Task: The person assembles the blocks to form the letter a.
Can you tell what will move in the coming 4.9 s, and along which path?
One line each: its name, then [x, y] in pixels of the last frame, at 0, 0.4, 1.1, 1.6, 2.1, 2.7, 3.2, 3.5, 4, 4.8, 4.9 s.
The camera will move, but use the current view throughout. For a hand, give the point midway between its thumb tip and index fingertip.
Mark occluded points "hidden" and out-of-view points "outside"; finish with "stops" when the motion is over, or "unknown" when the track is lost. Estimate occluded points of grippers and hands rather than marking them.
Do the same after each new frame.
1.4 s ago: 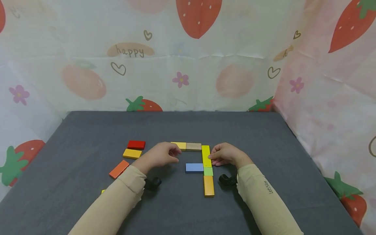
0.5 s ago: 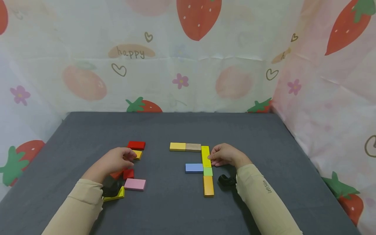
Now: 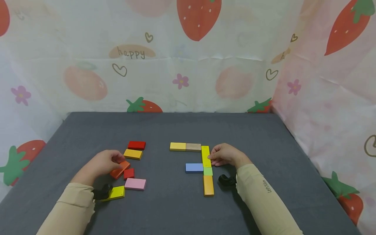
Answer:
orange rectangular block: [120, 170] [120, 170] [122, 169] [124, 166] [138, 157] [159, 157] [170, 163] [173, 166] [175, 167] stops
left hand: [126, 162] [124, 164] [125, 165] [127, 162] [140, 153] [160, 153] [171, 158] [174, 161] [176, 162] stops

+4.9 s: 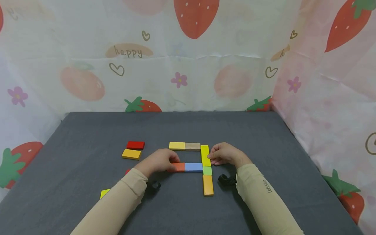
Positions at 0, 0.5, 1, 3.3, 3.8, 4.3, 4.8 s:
pink rectangular block: [135, 185] [135, 185] [135, 185] [150, 174] [159, 170] [160, 173] [160, 175]
left hand: [177, 164] [175, 161] [161, 160] [153, 166] [160, 161] [162, 164] [162, 166]

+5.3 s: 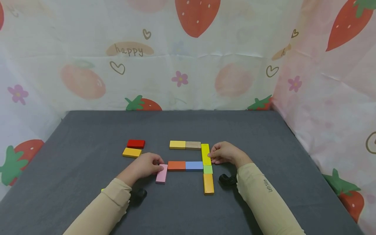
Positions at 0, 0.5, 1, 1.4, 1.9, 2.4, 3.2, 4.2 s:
bright yellow rectangular block: [114, 189] [114, 189] [114, 189] [114, 189] [112, 192] [112, 192] [123, 186] [160, 191]
left hand: [164, 165] [164, 165] [152, 158] [136, 164] [119, 183] [117, 187] [129, 181] [158, 184]

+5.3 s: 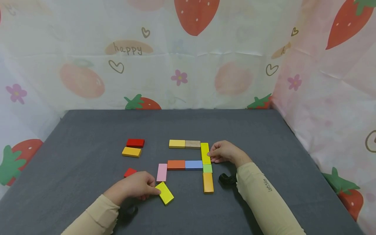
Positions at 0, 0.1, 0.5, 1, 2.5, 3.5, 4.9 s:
golden yellow rectangular block: [132, 152] [132, 152] [132, 152] [132, 152] [131, 154] [170, 169] [185, 201]
left hand: [156, 188] [155, 188] [154, 183] [139, 157] [134, 153] [170, 167] [185, 193]

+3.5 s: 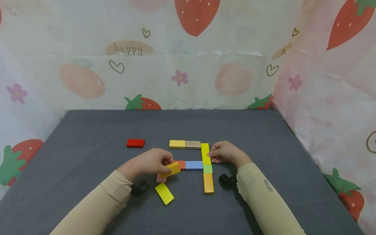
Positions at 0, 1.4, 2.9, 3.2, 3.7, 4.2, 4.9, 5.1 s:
golden yellow rectangular block: [170, 170] [185, 201] stops
small red square block: [131, 174] [131, 174] [131, 174] [131, 174] [131, 174] [131, 176] [156, 165] [167, 164]
left hand: [170, 167] [185, 194] [165, 170] [148, 165] [134, 170] [133, 172] [158, 161] [167, 161]

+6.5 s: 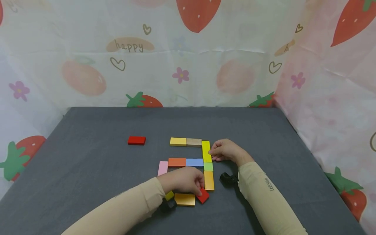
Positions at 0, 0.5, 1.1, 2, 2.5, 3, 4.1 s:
red rectangular block: [137, 140] [137, 140] [137, 140] [138, 141] [138, 140] [136, 143] [208, 171]
left hand: [199, 187] [199, 188] [191, 175] [145, 138] [141, 137] [139, 142] [205, 166]

